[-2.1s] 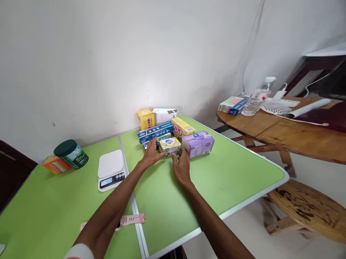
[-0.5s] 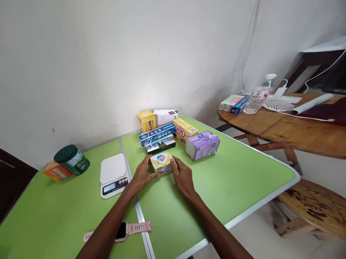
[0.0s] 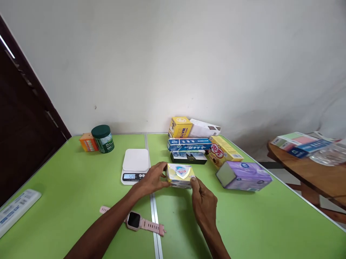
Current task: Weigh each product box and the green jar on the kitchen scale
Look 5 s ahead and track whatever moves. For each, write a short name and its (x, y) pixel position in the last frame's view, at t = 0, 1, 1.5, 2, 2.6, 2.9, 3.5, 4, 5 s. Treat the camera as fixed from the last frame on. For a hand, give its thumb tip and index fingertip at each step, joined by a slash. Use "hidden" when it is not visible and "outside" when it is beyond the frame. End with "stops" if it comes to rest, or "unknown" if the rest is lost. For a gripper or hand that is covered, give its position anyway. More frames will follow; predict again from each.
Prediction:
yellow and white soap box: (181, 175) (136, 156) (136, 156) (136, 156) (137, 157) (121, 156) (87, 160) (89, 156) (91, 149)
left hand: (171, 185)/(172, 169) (115, 155)/(119, 156) (119, 159)/(121, 160) (136, 167)/(126, 143) (134, 168)/(132, 154) (119, 167)/(117, 153) (88, 170)/(81, 153) (90, 164)/(84, 155) (93, 157)/(87, 153)
right hand: (193, 177)/(185, 175) (161, 161)/(157, 161) (161, 162)/(156, 164) (161, 161)/(157, 160) (143, 154)/(144, 153) (126, 153)/(128, 152) (95, 164)/(96, 159) (96, 161)/(98, 155) (95, 166)/(99, 154)

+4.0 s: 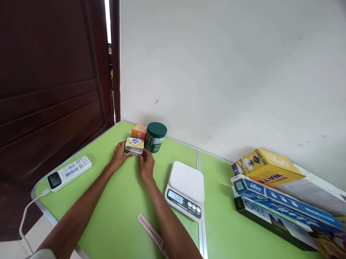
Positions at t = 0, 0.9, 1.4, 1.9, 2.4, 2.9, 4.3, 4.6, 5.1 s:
yellow and white soap box: (135, 146) (139, 140) stops
purple tissue pack: outside outside outside outside outside (198, 176) (189, 173) (192, 174) (171, 154)
left hand: (132, 153)/(129, 142) (136, 147)/(132, 141) (139, 149)/(132, 138) outside/(288, 257) outside/(233, 218) (200, 169)/(192, 159) (165, 164)/(163, 159) (180, 179)/(174, 160) (164, 162)/(157, 147)
right hand: (139, 154)/(141, 148) (137, 158)/(143, 148) outside outside outside (217, 187)/(200, 179) (233, 200)/(213, 190) (214, 196)/(207, 184) (183, 168)/(182, 160)

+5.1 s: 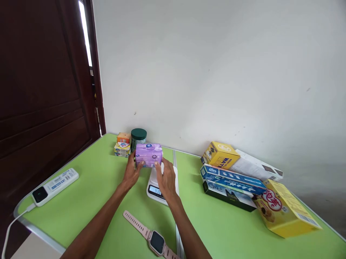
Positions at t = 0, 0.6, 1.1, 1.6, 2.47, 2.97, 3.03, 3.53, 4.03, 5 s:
purple tissue pack: (149, 155) (139, 156) (138, 153) (137, 149) stops
yellow snack box with red lettering: (285, 209) (285, 209) (285, 209) (285, 209) (291, 207) (271, 238) (268, 243) (169, 166) (166, 165) (167, 165)
left hand: (143, 162)/(138, 151) (132, 162)/(129, 156) (132, 157)/(130, 153) (132, 154)/(128, 149) (168, 184)/(167, 177) (170, 186)/(169, 181) (171, 187)/(171, 178) (158, 171)/(154, 159) (139, 161)/(141, 159) (153, 166)/(151, 155)
right hand: (157, 163)/(157, 158) (146, 160)/(148, 161) (145, 156)/(147, 157) (146, 154)/(149, 150) (277, 213)/(293, 224) unknown

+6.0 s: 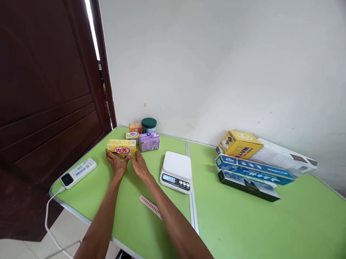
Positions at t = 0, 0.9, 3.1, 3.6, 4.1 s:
yellow snack box with red lettering: (122, 149) (127, 136) (130, 136) stops
left hand: (130, 155)/(107, 148) (133, 145)/(118, 137) (163, 157)/(157, 151) (153, 153)/(154, 155) (155, 155)/(153, 151)
right hand: (129, 154)/(132, 148) (231, 193)/(226, 189) (209, 173)/(205, 168) (214, 176)/(206, 171) unknown

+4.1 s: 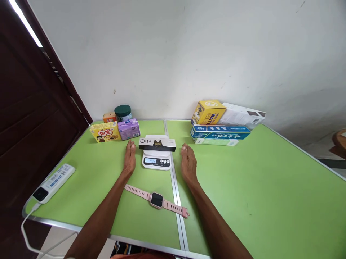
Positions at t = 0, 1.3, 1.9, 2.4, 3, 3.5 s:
slim black and white box: (157, 144) (104, 145) stops
blue toothpaste box: (221, 132) (221, 132) (221, 132) (222, 131) (166, 138) (157, 142)
left hand: (132, 144)/(132, 140) (101, 145)/(86, 143) (182, 132)/(166, 123) (208, 127)/(196, 125) (148, 134)/(142, 130) (126, 139)/(131, 136)

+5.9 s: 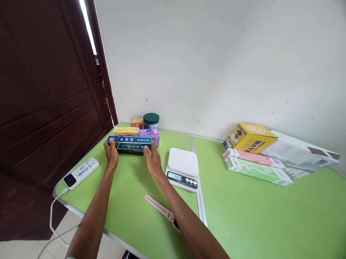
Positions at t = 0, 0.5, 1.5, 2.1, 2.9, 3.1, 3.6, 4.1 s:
pale green and white long box: (258, 171) (258, 171) (255, 169) (204, 155) (185, 158) (185, 158) (185, 158) (181, 153)
right hand: (146, 145)/(146, 136) (139, 151)/(148, 141) (309, 183)/(285, 176) (235, 174)/(229, 162) (227, 173)/(219, 170) (227, 174)/(218, 171) (220, 173)/(216, 165) (200, 166)/(203, 156)

